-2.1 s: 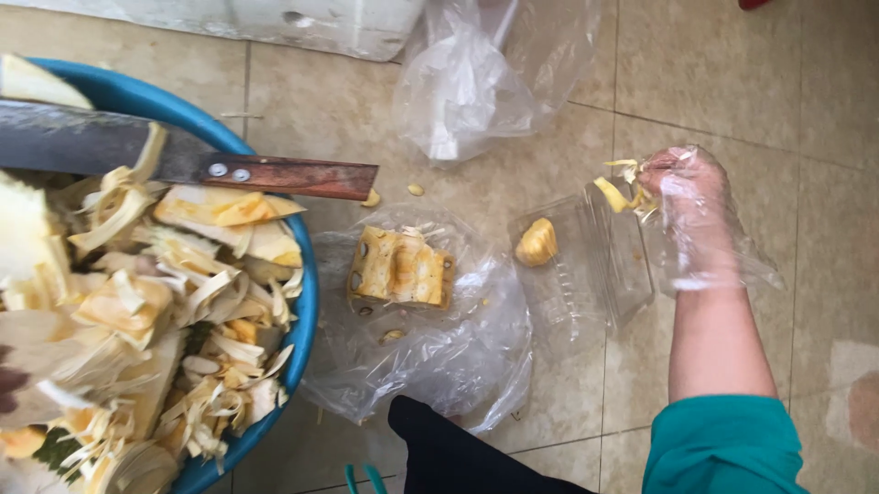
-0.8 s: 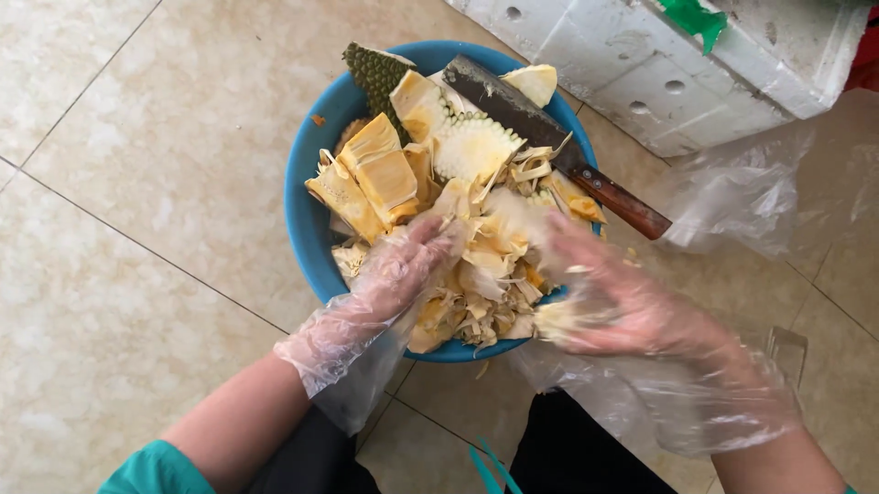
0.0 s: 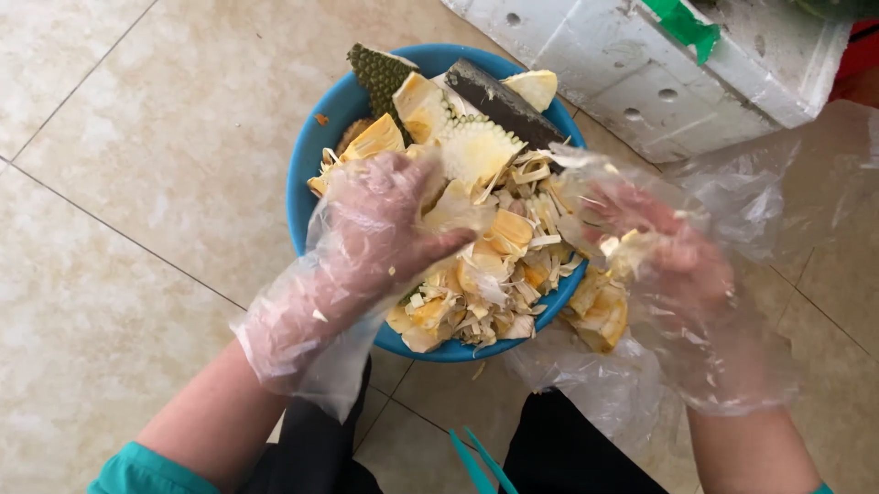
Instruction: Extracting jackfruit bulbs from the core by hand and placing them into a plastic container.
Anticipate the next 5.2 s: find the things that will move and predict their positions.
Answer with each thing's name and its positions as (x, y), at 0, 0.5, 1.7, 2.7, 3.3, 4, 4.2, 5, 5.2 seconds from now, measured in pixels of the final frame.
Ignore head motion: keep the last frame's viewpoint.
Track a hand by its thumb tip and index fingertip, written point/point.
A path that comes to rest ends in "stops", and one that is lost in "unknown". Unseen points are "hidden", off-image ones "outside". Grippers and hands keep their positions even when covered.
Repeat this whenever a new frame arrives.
bunch of pale jackfruit fibre strands: (625, 252) (546, 235) (513, 200) (521, 124) (448, 145) (465, 147) (479, 135) (567, 102) hidden
left hand: (476, 236)/(432, 154) (589, 307)/(564, 306) (496, 203)/(493, 217) (444, 251)/(457, 165) (446, 254)/(437, 195) (343, 202)/(346, 219) (424, 238)/(423, 226) (569, 334)/(514, 348) (479, 242)/(485, 271)
right hand: (652, 261)/(624, 196) (582, 148)/(523, 171) (506, 217)/(556, 111) (515, 132)/(656, 55) (444, 146)/(508, 76) (501, 181)/(524, 103) (506, 182)/(533, 92) (566, 142)/(610, 64) (544, 178)/(598, 85)

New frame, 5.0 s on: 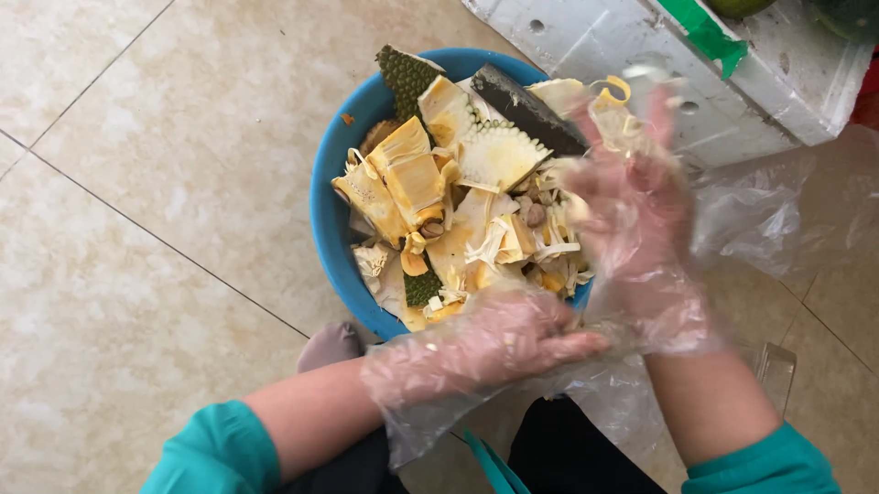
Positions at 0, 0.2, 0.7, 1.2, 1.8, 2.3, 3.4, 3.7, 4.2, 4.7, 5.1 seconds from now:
yellow jackfruit bulb with pale fibres: (448, 319) (448, 319) (448, 319) (427, 321) (511, 229) (503, 247) (489, 267) (494, 269) (498, 267) (486, 287) (468, 276)
left hand: (604, 342)/(543, 354) (517, 247)/(516, 275) (389, 188)/(328, 107) (381, 185)/(371, 136) (495, 304)/(502, 223) (498, 283)/(481, 211) (506, 298)/(480, 242) (514, 309)/(502, 246) (496, 306)/(493, 246) (473, 306)/(488, 258) (450, 261)/(487, 253)
right hand: (623, 153)/(653, 76) (584, 186)/(643, 96) (546, 247)/(532, 206) (464, 330)/(451, 312) (516, 265)/(538, 198) (576, 267)/(602, 190) (541, 276)/(522, 239) (562, 266)/(540, 222) (542, 248)/(526, 224) (514, 248)/(505, 216) (544, 277)/(518, 215)

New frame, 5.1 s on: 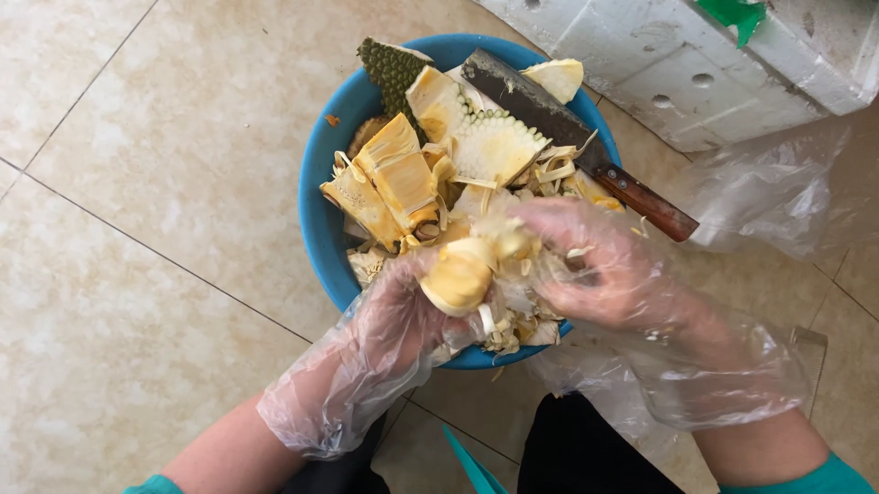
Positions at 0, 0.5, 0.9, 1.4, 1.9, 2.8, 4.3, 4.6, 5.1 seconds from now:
yellow jackfruit bulb with pale fibres: (459, 276) (463, 297) (455, 263) (470, 267) (460, 253) (470, 253) (448, 243) stops
left hand: (441, 260)/(482, 248) (451, 270)/(500, 275) (432, 270)/(464, 212) (458, 303)/(440, 206) (450, 274)/(454, 222) (479, 294)/(441, 239) (439, 247)/(428, 221) (442, 245)/(432, 226) (424, 238)/(441, 212)
right hand: (540, 272)/(508, 209) (525, 270)/(506, 255) (512, 234)/(520, 223) (507, 282)/(500, 245) (537, 257)/(526, 240) (514, 276)/(508, 259) (484, 268)/(492, 234) (495, 261)/(490, 237) (526, 248)/(525, 243)

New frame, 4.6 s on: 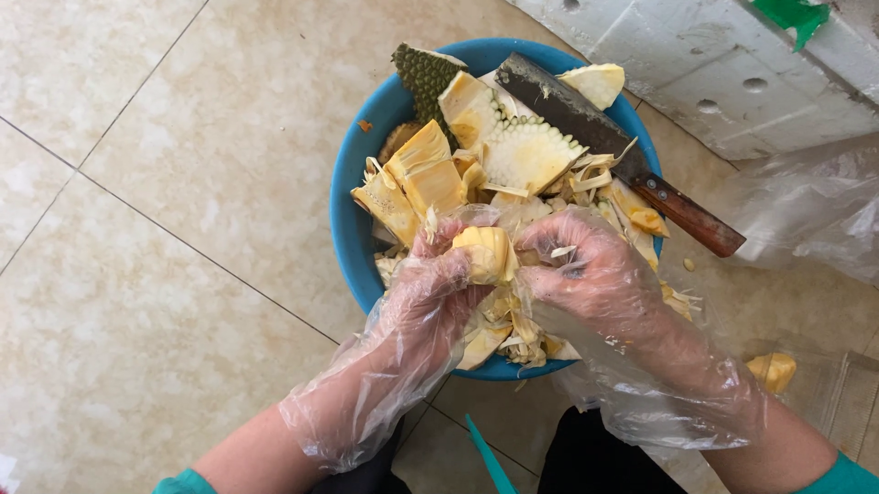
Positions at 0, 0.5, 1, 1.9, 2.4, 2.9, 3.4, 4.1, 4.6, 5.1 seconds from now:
yellow jackfruit bulb with pale fibres: (485, 255) (483, 254) (483, 252) (478, 256) (481, 271) (478, 283) (496, 297) (437, 254) (470, 211) (500, 233)
left hand: (472, 255)/(462, 235) (453, 247)/(471, 221) (456, 246)/(483, 220) (435, 235)/(503, 258) (456, 238)/(491, 255) (470, 240)/(489, 261) (491, 258)/(507, 275) (402, 224)/(476, 211) (444, 204)/(479, 186) (474, 210)/(501, 188)
right hand: (526, 273)/(521, 248) (558, 260)/(558, 255) (527, 273)/(522, 252) (572, 248)/(553, 242) (568, 251)/(547, 218) (520, 262)/(504, 262) (536, 248)/(539, 253) (547, 221)/(554, 171) (504, 271)/(560, 155) (524, 301)/(571, 167)

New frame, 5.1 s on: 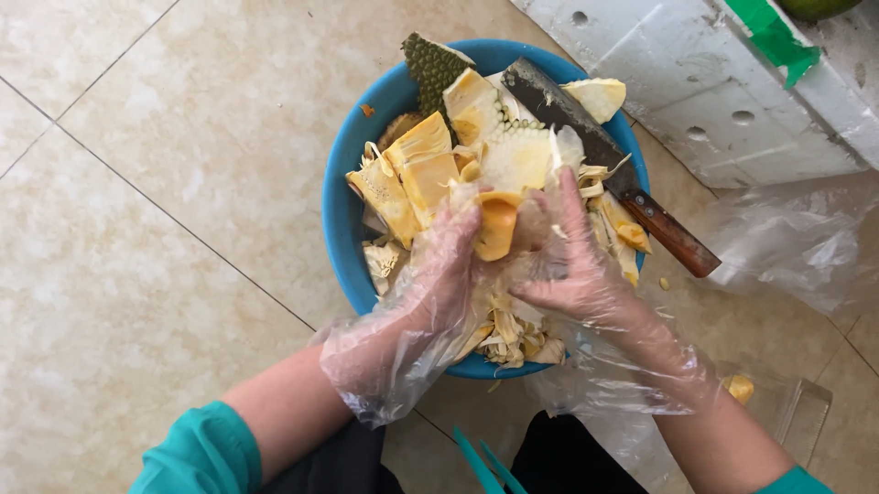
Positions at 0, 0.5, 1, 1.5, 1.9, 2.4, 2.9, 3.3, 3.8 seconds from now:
yellow jackfruit bulb with pale fibres: (496, 225) (467, 202) (501, 222) (508, 224) (587, 255) (868, 368) (788, 459) (726, 419) (721, 424)
left hand: (475, 198)/(500, 181) (433, 176)/(454, 167) (477, 210)/(455, 197) (469, 200)/(515, 192) (499, 234)/(578, 248) (492, 265)/(493, 236) (521, 258)/(520, 236) (524, 256)/(526, 238) (533, 275)/(523, 240)
right hand: (510, 298)/(569, 170) (579, 309)/(675, 171) (601, 326)/(639, 164) (583, 298)/(672, 181) (593, 284)/(600, 230) outside (793, 476)/(796, 454) (735, 432)/(738, 425) (743, 428)/(745, 423)

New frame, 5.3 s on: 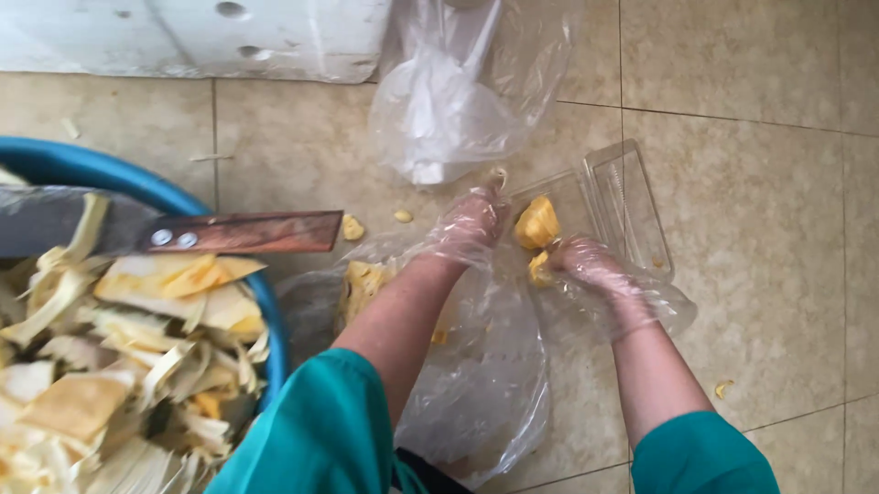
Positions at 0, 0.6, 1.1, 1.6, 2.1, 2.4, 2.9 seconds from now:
yellow jackfruit bulb with pale fibres: (541, 268) hidden hidden (569, 238) (557, 251) (555, 260) (563, 261)
clear plastic clamshell container: (593, 233) (608, 223) (601, 196) (602, 189) (606, 197) (605, 211) (610, 196)
peeled yellow jackfruit bulb: (536, 224) (540, 229) (543, 200) (551, 216) stops
left hand: (511, 218)/(494, 208) (517, 229)/(499, 211) (513, 231)/(499, 229) (522, 223)/(508, 201) (496, 235)/(499, 230) (492, 227)/(491, 225) (490, 220)/(487, 231)
right hand: (552, 271)/(548, 271) (530, 250)/(563, 211) (539, 231)/(547, 207) (592, 237)/(601, 219) (558, 238)/(561, 243) (559, 233)/(566, 244) (546, 242)/(560, 196)

